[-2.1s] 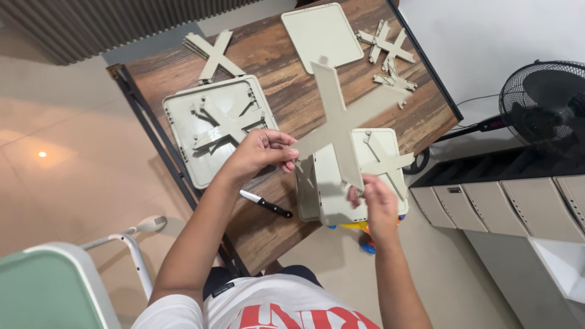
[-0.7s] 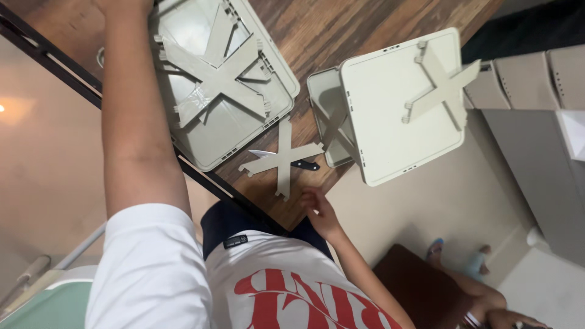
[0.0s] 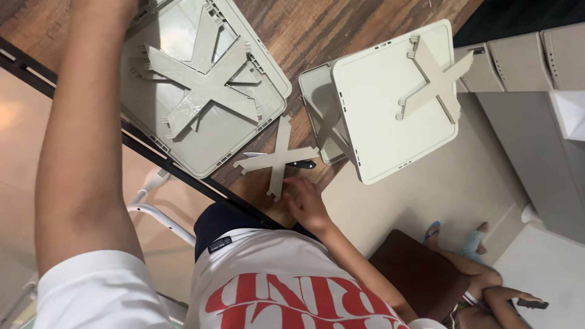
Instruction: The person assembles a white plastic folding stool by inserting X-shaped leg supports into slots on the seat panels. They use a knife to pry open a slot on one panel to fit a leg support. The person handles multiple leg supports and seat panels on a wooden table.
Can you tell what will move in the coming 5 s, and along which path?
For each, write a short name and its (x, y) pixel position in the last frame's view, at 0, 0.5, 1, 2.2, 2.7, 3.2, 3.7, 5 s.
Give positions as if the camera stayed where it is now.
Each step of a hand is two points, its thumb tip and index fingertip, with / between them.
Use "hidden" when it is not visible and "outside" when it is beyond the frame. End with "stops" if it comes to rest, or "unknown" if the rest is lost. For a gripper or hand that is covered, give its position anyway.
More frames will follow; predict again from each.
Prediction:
X-shaped plastic leg support: hidden (339, 92) (384, 196) (400, 203) (385, 207) (373, 207) (365, 209) (346, 204)
partly assembled white panel stool: (393, 102) (393, 102) (393, 102) (393, 102) (393, 102) (405, 115) (401, 121) (379, 135)
right hand: (288, 197)/(286, 180) (301, 205)/(294, 198) (440, 207)/(375, 180) (397, 179)/(402, 172) (378, 183)/(386, 180) (369, 180)/(376, 175) (364, 180)/(370, 180) (358, 171)/(366, 167)

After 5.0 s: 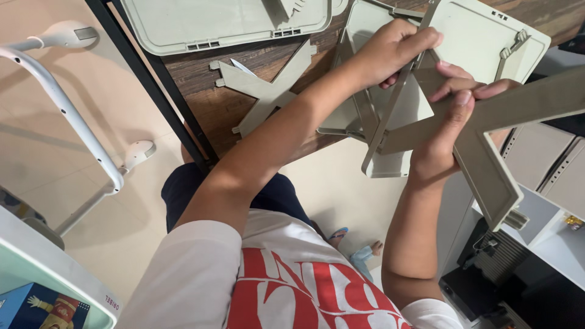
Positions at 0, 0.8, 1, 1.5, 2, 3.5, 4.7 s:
X-shaped plastic leg support: (462, 117) (473, 142) (469, 152) (477, 145) (472, 124) (517, 143) (512, 110)
partly assembled white panel stool: (443, 87) (469, 114) (469, 122) (470, 115) (468, 93) (499, 112) (500, 93)
left hand: (437, 32)/(419, 64) (373, 136)/(355, 104) (379, 150)/(384, 146) (376, 159)/(373, 151) (382, 146)/(375, 146) (454, 23)/(436, 46) outside
right hand: (469, 93)/(475, 93) (448, 105)/(470, 96) (419, 113)/(440, 99) (445, 101)/(448, 98) (457, 96)/(456, 88) (499, 98)/(470, 93) (507, 68)/(477, 63)

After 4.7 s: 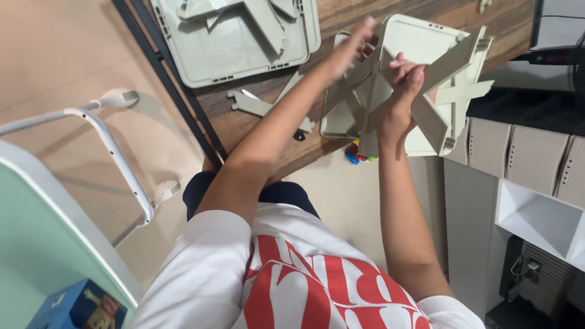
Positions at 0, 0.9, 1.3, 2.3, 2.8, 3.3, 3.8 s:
X-shaped plastic leg support: (416, 89) (411, 104) (410, 93) (474, 109) (477, 128) stops
X-shaped plastic leg support: (460, 92) (460, 92) (460, 92) (460, 92) (460, 92) (459, 102) (469, 115)
partly assembled white panel stool: (422, 87) (429, 114) (427, 112) (442, 115) (436, 113) (436, 113) (441, 121)
left hand: (368, 24)/(377, 32) (380, 136)/(360, 101) (367, 122)/(358, 95) (404, 71)/(406, 42) (393, 108)/(374, 64) (298, 115)/(296, 107) (372, 137)/(357, 110)
right hand: (419, 70)/(403, 72) (425, 145)/(462, 117) (439, 149)/(457, 135) (465, 143)/(474, 137) (463, 140)/(474, 133) (466, 140)/(475, 134) (505, 118)/(516, 111)

